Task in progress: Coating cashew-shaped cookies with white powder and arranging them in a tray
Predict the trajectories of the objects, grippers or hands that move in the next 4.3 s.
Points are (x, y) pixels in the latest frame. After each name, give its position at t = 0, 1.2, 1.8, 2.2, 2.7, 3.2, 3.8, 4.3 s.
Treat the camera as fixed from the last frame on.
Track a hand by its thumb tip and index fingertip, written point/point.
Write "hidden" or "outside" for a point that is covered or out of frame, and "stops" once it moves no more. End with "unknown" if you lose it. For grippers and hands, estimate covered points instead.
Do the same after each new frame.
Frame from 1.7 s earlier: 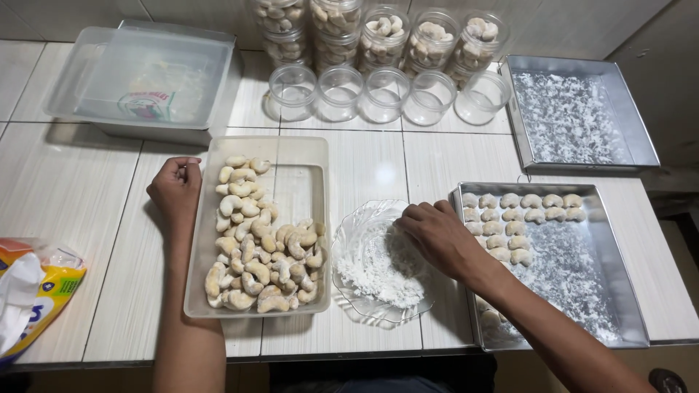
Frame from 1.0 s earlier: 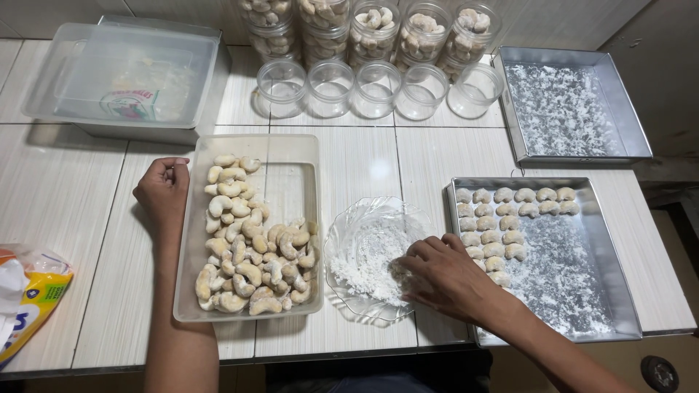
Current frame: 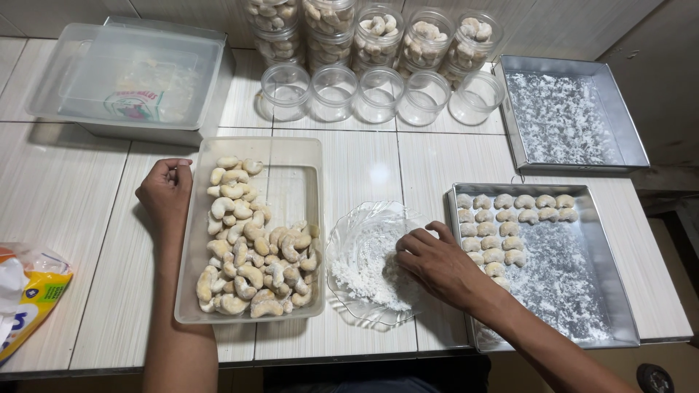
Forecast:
right hand: (402, 267)/(405, 266) (410, 263)/(416, 263) (405, 270)/(406, 267) (419, 267)/(414, 259) (412, 269)/(411, 259) (411, 257)/(405, 249) (410, 253)/(404, 251) (417, 257)/(403, 248)

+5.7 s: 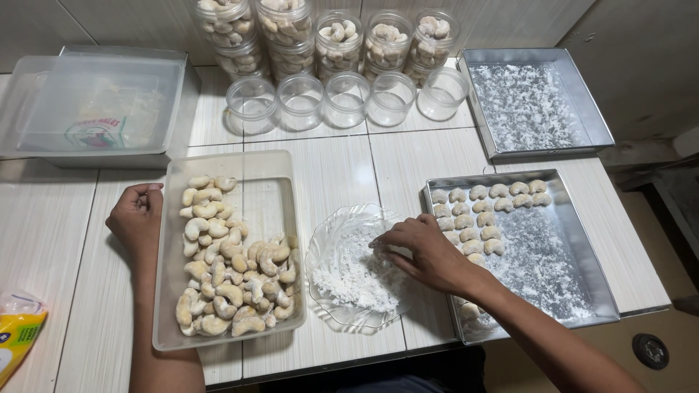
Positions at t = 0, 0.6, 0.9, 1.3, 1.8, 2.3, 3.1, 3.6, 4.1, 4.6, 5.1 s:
cashew-shaped cookie: (381, 251) (391, 252) (499, 241) (507, 261) (502, 260) (504, 259) hidden hidden hidden hidden hidden
right hand: (383, 258)/(379, 252) (394, 256)/(382, 243) (500, 248)/(501, 233) (510, 265)/(507, 254) (504, 262)/(506, 253) (507, 260)/(507, 248) (418, 251)/(412, 235) (251, 249)/(241, 246) (243, 256)/(240, 253) (236, 251)/(229, 253) (202, 203)/(178, 201)

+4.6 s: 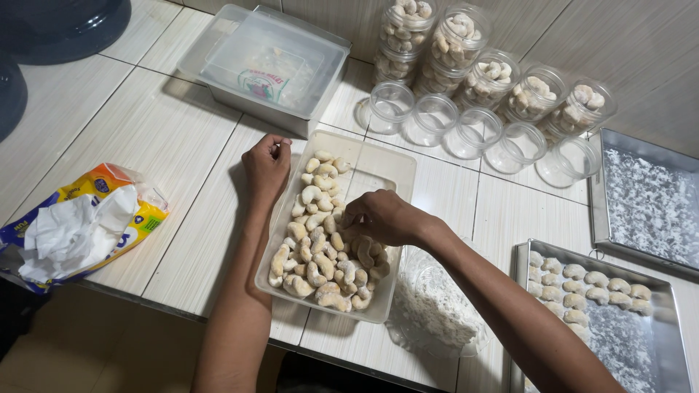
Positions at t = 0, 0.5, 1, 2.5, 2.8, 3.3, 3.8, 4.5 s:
translucent plastic tub of cookies: (339, 225) (339, 225) (339, 225) (307, 233) (305, 221) (313, 217) stops
cashew-shaped cookie: hidden hidden hidden (459, 286) (458, 296) (447, 314) (452, 309) (456, 304)
left hand: (284, 142)/(288, 145) (284, 140)/(287, 145) (280, 180)/(285, 169) (223, 187)/(245, 177) (254, 156)/(269, 150) (286, 133)/(273, 139) (242, 143)/(244, 151) (238, 147)/(241, 150)
right hand: (354, 230)/(343, 229) (340, 177)/(320, 167) (335, 179)/(324, 172) (470, 297)/(461, 281) (468, 306)/(462, 295) (448, 330)/(444, 309) (462, 325)/(454, 308) (469, 308)/(461, 302)

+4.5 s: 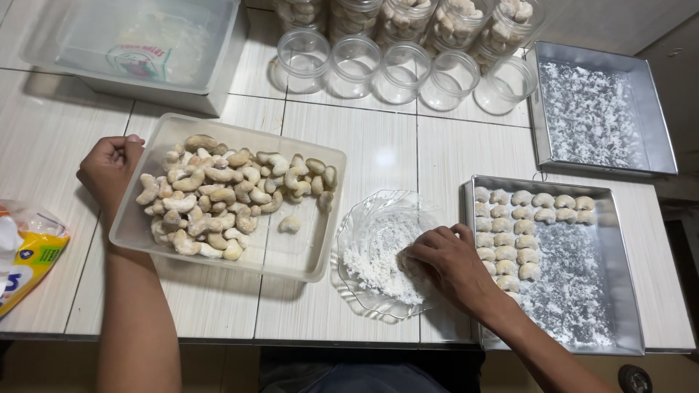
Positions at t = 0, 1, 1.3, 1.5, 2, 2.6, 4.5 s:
cashew-shaped cookie: (404, 260) (414, 246) (412, 249) (410, 248) (410, 254) (415, 249) (536, 286)
left hand: (131, 141)/(138, 144) (133, 139)/(137, 146) (132, 140)/(136, 145) (132, 141)/(137, 145) (130, 142)/(137, 145) (130, 142)/(136, 145) (95, 173)/(105, 158)
right hand: (417, 261)/(408, 257) (431, 255)/(421, 243) (426, 254)/(421, 247) (425, 251)/(417, 244) (410, 254)/(409, 247) (417, 256)/(406, 244) (536, 287)/(538, 279)

